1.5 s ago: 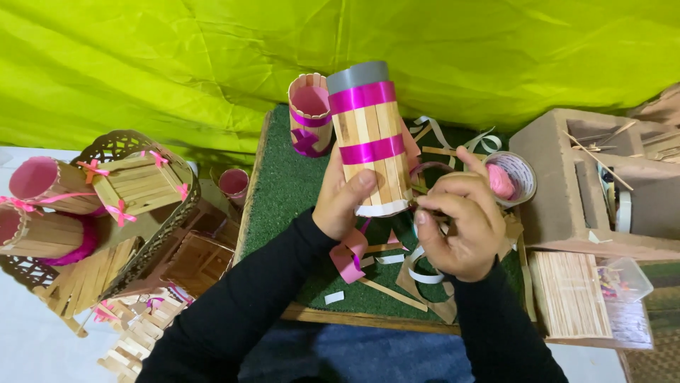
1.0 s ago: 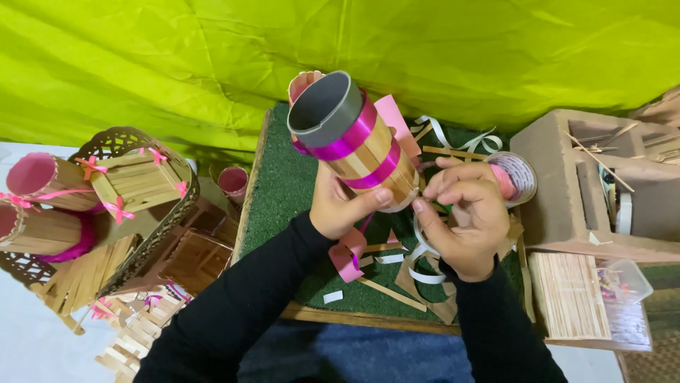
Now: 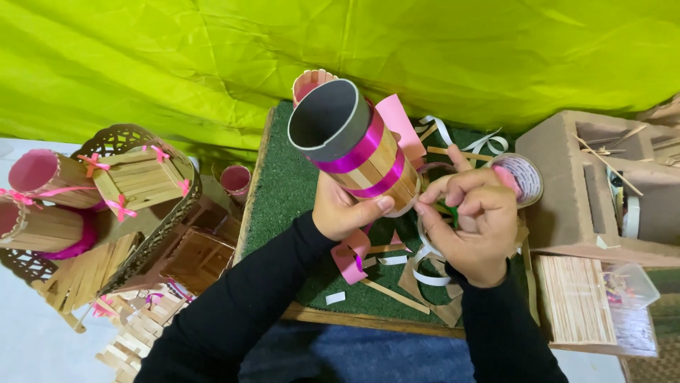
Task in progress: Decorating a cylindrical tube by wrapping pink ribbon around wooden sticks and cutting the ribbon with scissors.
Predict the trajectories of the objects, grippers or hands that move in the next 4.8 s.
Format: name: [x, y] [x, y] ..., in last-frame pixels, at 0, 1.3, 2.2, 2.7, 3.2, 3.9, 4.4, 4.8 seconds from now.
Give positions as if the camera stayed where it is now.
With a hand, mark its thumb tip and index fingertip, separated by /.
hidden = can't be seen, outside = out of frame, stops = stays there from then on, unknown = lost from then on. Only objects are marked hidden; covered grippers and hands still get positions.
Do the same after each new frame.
tube covered with wooden sticks and ribbon bands: [356, 147] [355, 158] [364, 151] [375, 148] [374, 148] [320, 132] [325, 128] [325, 126]
white tape backing strip: [404, 207] hidden [397, 217] [393, 216] [389, 215] [354, 208] [417, 165] [451, 172]
left hand: [396, 198]/[387, 153] [393, 213]/[376, 148] [398, 210]/[376, 149] [409, 214]/[373, 138] [418, 207]/[382, 129] [381, 172]/[334, 115] [332, 165]/[334, 126] [353, 165]/[320, 118]
right hand: [420, 202]/[463, 212] [411, 199]/[430, 199] [418, 198]/[420, 214] [413, 198]/[420, 208] [415, 197]/[421, 209] [375, 220]/[377, 233] [477, 168]/[479, 170] [671, 203]/[635, 221]

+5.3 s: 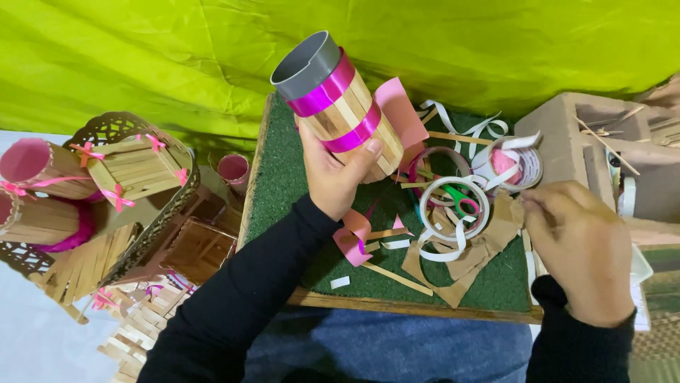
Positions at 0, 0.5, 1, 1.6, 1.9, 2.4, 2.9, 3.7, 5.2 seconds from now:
tube covered with wooden sticks and ribbon bands: [338, 106] [327, 104] [333, 107] [359, 116] [370, 117] [369, 117] [387, 126] stops
magenta satin ribbon: [378, 202] [368, 203] [443, 182] [436, 154] [444, 164] [420, 169] [406, 190] [414, 187] [415, 188]
left hand: [373, 147]/[331, 96] [374, 143]/[315, 93] [378, 143]/[322, 91] [385, 145]/[352, 99] [386, 143]/[358, 93] [385, 140]/[359, 94] [411, 167]/[376, 98] [415, 182]/[370, 96] [404, 186]/[370, 99]
right hand: [532, 204]/[533, 198] [402, 187]/[401, 187] [430, 165]/[437, 152] [451, 141]/[469, 141] [461, 159]/[487, 161] [445, 173]/[443, 150] [421, 184]/[426, 176] [412, 183]/[420, 177] [422, 178]/[430, 163]

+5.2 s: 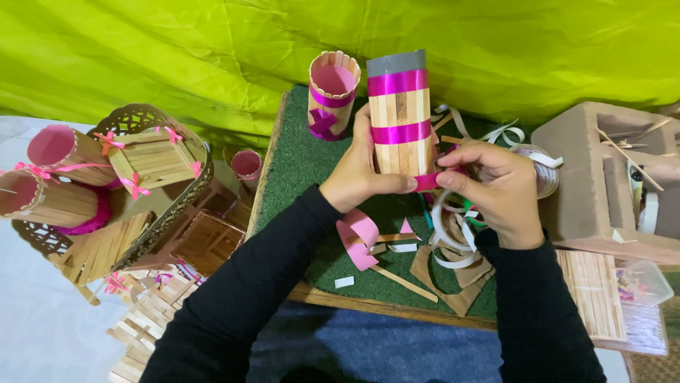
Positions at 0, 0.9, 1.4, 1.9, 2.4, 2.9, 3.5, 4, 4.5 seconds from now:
tube covered with wooden sticks and ribbon bands: [402, 121] [402, 126] [397, 131] [396, 137] [416, 129] [450, 143] [487, 166] [476, 180] [449, 141]
magenta satin ribbon: [428, 182] [417, 190] [408, 198] [414, 203] [427, 197] [436, 209] [455, 222] [471, 234] [422, 207]
left hand: [417, 186]/[385, 100] [402, 198]/[400, 102] [396, 189]/[398, 114] [355, 136]/[407, 122] [380, 135]/[407, 115] [407, 159]/[425, 118] [388, 141]/[416, 115] [396, 162]/[403, 118] [431, 205]/[400, 103]
right hand: [435, 178]/[444, 164] [432, 190]/[442, 174] [430, 190]/[456, 172] [432, 189]/[450, 170] [445, 179]/[452, 167] [432, 193]/[469, 132] [492, 228]/[460, 144] [453, 235]/[430, 149] [436, 194]/[467, 122]

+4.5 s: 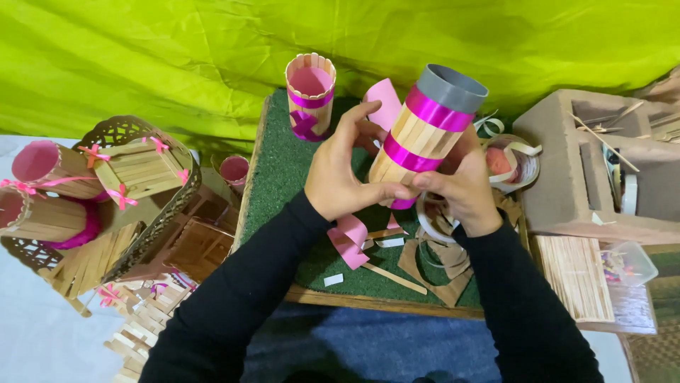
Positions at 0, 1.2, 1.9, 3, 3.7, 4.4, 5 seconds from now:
tube covered with wooden sticks and ribbon bands: [425, 136] [371, 123] [365, 125] [376, 128] [371, 134] stops
magenta satin ribbon: [403, 202] [382, 188] [380, 191] [384, 192] [390, 193] [386, 195] [394, 192]
left hand: [408, 200]/[374, 101] [366, 160]/[372, 123] [362, 159]/[370, 128] [382, 161]/[381, 136] [387, 171]/[381, 134] [381, 166]/[373, 128] [376, 166]/[368, 127]
right hand: [417, 189]/[443, 115] [406, 181]/[412, 185] [403, 178]/[409, 187] [396, 189]/[414, 190] [413, 180]/[421, 182] [407, 182]/[417, 190] [415, 180]/[427, 188]

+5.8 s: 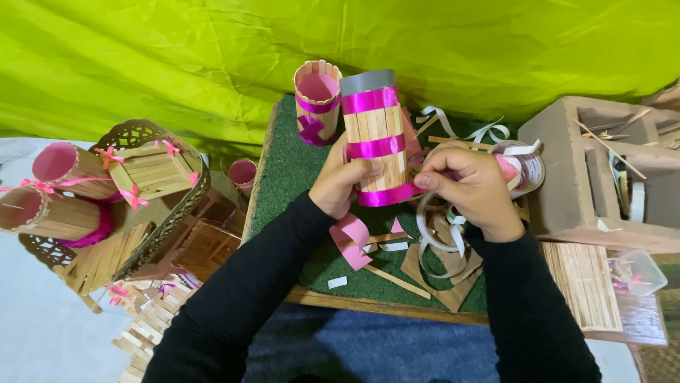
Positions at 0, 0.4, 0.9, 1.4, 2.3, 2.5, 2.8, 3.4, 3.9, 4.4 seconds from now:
tube covered with wooden sticks and ribbon bands: [375, 138] [373, 138] [377, 138] [376, 139] [373, 137] [368, 135] [361, 129] [368, 133] stops
left hand: [377, 169]/[376, 135] [375, 169]/[377, 134] [381, 167]/[382, 137] [394, 160]/[385, 133] [382, 160]/[375, 136] [382, 159]/[371, 131] [389, 161]/[363, 123] [377, 152]/[369, 129] [373, 153]/[370, 133] [371, 155]/[371, 138]
right hand: [417, 177]/[425, 184] [408, 184]/[419, 189] [405, 187]/[420, 193] [401, 187]/[417, 195] [410, 184]/[425, 185] [414, 181]/[430, 185] [414, 188]/[431, 195] [414, 179]/[429, 182] [410, 180]/[426, 185] [409, 180]/[423, 185]

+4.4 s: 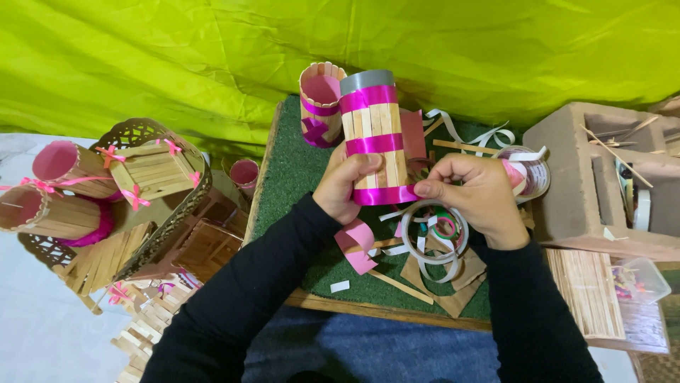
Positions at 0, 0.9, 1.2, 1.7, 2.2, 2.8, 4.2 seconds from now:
magenta satin ribbon: [394, 195] [392, 199] [393, 198] [391, 209] [392, 199] [402, 200] [399, 201]
left hand: [377, 160]/[376, 142] [372, 165]/[379, 140] [372, 166]/[375, 141] [373, 169]/[388, 141] [398, 165]/[382, 130] [397, 166]/[382, 134] [386, 158]/[388, 145]
right hand: [415, 186]/[429, 191] [413, 192]/[427, 194] [416, 189]/[431, 193] [409, 198]/[424, 200] [408, 196]/[425, 200] [417, 187]/[430, 191] [413, 190]/[425, 199]

